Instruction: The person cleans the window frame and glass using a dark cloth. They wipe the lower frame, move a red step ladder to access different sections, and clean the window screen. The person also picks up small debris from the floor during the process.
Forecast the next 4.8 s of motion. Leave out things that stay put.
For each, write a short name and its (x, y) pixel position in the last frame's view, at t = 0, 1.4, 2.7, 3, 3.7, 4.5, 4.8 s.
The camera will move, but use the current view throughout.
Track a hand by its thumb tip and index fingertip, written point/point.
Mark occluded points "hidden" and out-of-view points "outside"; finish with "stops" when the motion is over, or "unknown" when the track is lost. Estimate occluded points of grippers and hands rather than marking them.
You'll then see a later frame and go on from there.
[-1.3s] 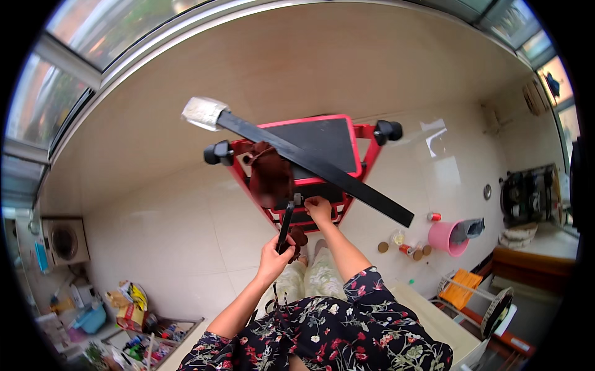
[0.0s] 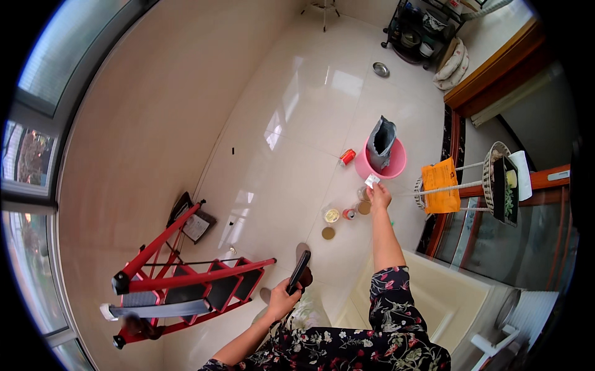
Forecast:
black-handled scraper: (298, 271) (296, 232) (148, 367) (144, 368) outside outside outside
dark brown cloth: (306, 277) (311, 236) (165, 368) (158, 367) outside outside outside
long black bar with white-wrapped end: (158, 310) (158, 310) (140, 298) (125, 307) (95, 356) (89, 357) (89, 357)
left hand: (299, 291)/(299, 287) (305, 253)/(304, 250) (164, 370)/(162, 370) (156, 369)/(155, 369) outside outside outside
right hand: (373, 182)/(375, 182) (336, 174)/(333, 171) (157, 300)/(146, 288) (142, 310)/(130, 297) (100, 360)/(91, 352) (93, 362)/(87, 357) (90, 360)/(84, 356)

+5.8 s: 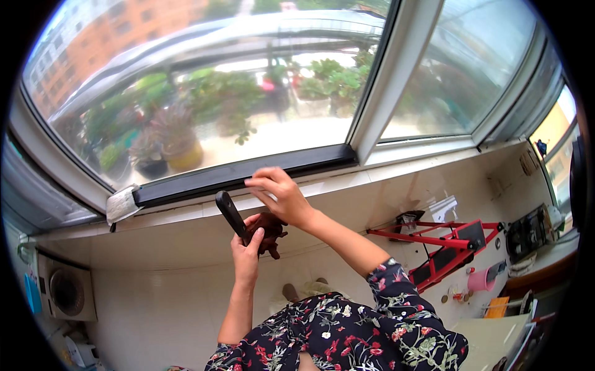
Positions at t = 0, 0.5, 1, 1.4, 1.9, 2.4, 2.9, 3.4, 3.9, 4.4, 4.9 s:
black-handled scraper: (233, 216) (329, 207) (345, 206) (354, 207) (349, 201) (358, 193) (375, 189) (375, 194) (342, 208) (348, 199) (383, 189)
dark brown cloth: (270, 234) (361, 235) (388, 159) (389, 168) (376, 185) (395, 150) (392, 152) (456, 147) (393, 160) (407, 174) (446, 153)
left hand: (262, 228)/(261, 217) (341, 220)/(346, 212) (361, 210)/(360, 204) (370, 209)/(367, 203) (367, 199)/(365, 194) (374, 192)/(374, 188) (388, 192)/(388, 188) (388, 196)/(388, 193) (356, 206)/(357, 202) (364, 200)/(365, 198) (393, 195)/(394, 195)
right hand: (258, 197)/(251, 184) (366, 207)/(372, 200) (368, 160)/(369, 144) (364, 164)/(362, 152) (375, 163)/(373, 160) (396, 156)/(391, 147) (395, 159)/(391, 148) (456, 141)/(457, 135) (394, 168)/(394, 159) (413, 178)/(409, 169) (447, 157)/(447, 145)

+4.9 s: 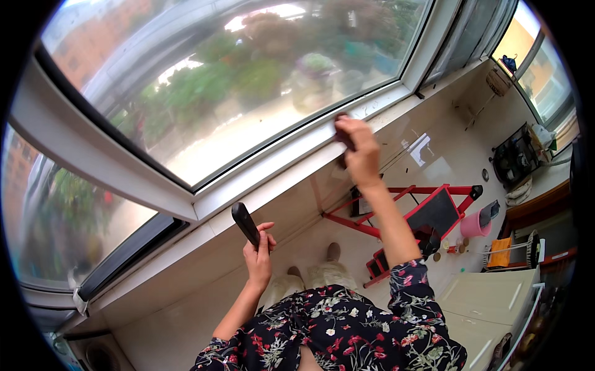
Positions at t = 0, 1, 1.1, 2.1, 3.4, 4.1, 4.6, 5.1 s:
black-handled scraper: (248, 227) (339, 169) (338, 169) (341, 155) stops
dark brown cloth: (343, 137) (385, 103) (387, 103) (400, 98) (395, 100) (405, 108) (412, 115) (403, 115)
left hand: (263, 231)/(271, 225) (333, 180)/(331, 172) (332, 178)/(330, 170) (326, 150)/(324, 151) (326, 152)/(326, 153) (324, 153)/(324, 153) (326, 154)/(323, 154) (326, 155)/(327, 150)
right hand: (348, 141)/(339, 125) (385, 105)/(384, 92) (383, 105)/(382, 93) (403, 98)/(402, 89) (397, 102)/(397, 91) (412, 102)/(409, 94) (412, 108)/(412, 100) (405, 113)/(405, 107)

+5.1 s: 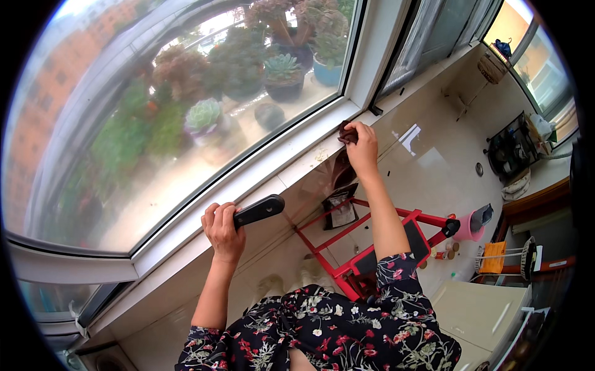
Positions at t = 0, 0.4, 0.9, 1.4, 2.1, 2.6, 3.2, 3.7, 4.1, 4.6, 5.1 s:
black-handled scraper: (255, 212) (241, 246) (213, 282) (189, 304) (223, 279) (220, 262) (215, 257) (207, 259) (222, 279) (197, 288) (195, 290)
dark brown cloth: (346, 141) (329, 154) (255, 203) (246, 255) (277, 260) (267, 267) (253, 270) (248, 274) (247, 274) (243, 270) (237, 276)
left hand: (236, 214)/(235, 211) (224, 242)/(222, 239) (198, 283)/(197, 279) (184, 305)/(180, 299) (239, 289)/(231, 289) (233, 270)/(229, 273) (214, 270)/(210, 266) (205, 267)/(198, 265) (233, 287)/(222, 283) (199, 283)/(192, 285) (188, 290)/(187, 285)
right hand: (349, 137)/(347, 130) (333, 146)/(331, 139) (256, 205)/(247, 203) (252, 249)/(236, 249) (271, 243)/(283, 239) (274, 259)/(272, 252) (279, 254)/(276, 249) (250, 270)/(242, 257) (234, 287)/(221, 264) (262, 268)/(262, 263) (265, 252)/(263, 235)

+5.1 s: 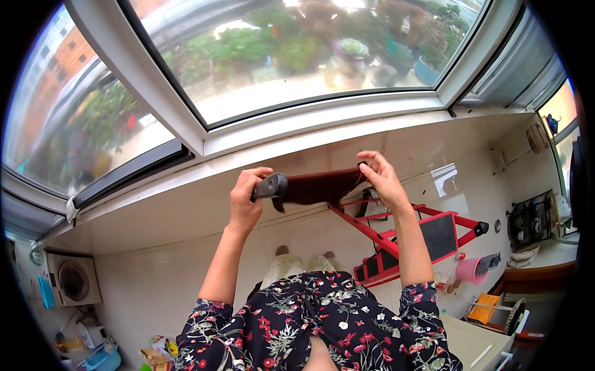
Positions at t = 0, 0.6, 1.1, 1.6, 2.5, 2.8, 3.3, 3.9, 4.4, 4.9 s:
black-handled scraper: (268, 187) (259, 180) (207, 193) (211, 180) (290, 144) (308, 136) (307, 138) (307, 137) (303, 140) (304, 142)
dark brown cloth: (321, 186) (288, 188) (224, 141) (342, 116) (320, 113) (369, 106) (372, 102) (416, 101) (436, 104) (413, 116)
left hand: (256, 187)/(265, 177) (280, 194)/(272, 201) (218, 190)/(223, 190) (219, 181)/(220, 183) (272, 152)/(273, 141) (290, 138)/(294, 126) (290, 135)/(294, 127) (290, 132)/(292, 127) (286, 134)/(289, 127) (286, 135)/(290, 128)
right hand: (356, 173)/(357, 160) (289, 198)/(289, 181) (219, 162)/(215, 143) (340, 118)/(343, 107) (327, 127)/(320, 116) (371, 118)/(367, 104) (378, 110)/(375, 97) (414, 104)/(414, 97) (439, 103)/(439, 97) (416, 111)/(413, 103)

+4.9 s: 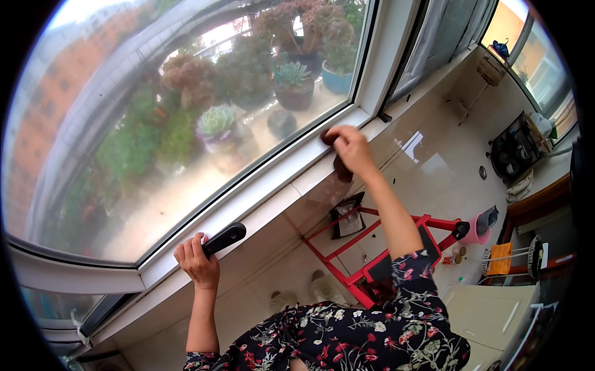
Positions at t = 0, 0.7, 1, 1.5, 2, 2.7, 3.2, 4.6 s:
black-handled scraper: (221, 241) (221, 243) (223, 240) (224, 240) (224, 240) (226, 237) (214, 286) (190, 301)
dark brown cloth: (336, 148) (369, 127) (375, 133) (368, 128) (333, 160) (321, 174) (360, 150) (215, 218)
left hand: (201, 242)/(201, 235) (203, 240)/(202, 235) (203, 239)/(202, 235) (203, 239)/(203, 235) (203, 240)/(202, 236) (206, 238)/(206, 233) (199, 282)/(198, 277) (181, 299)/(179, 295)
right hand: (338, 140)/(331, 132) (368, 138)/(366, 129) (379, 132)/(376, 123) (367, 139)/(364, 132) (340, 158)/(335, 152) (324, 175)/(317, 166) (368, 132)/(369, 127) (228, 231)/(212, 223)

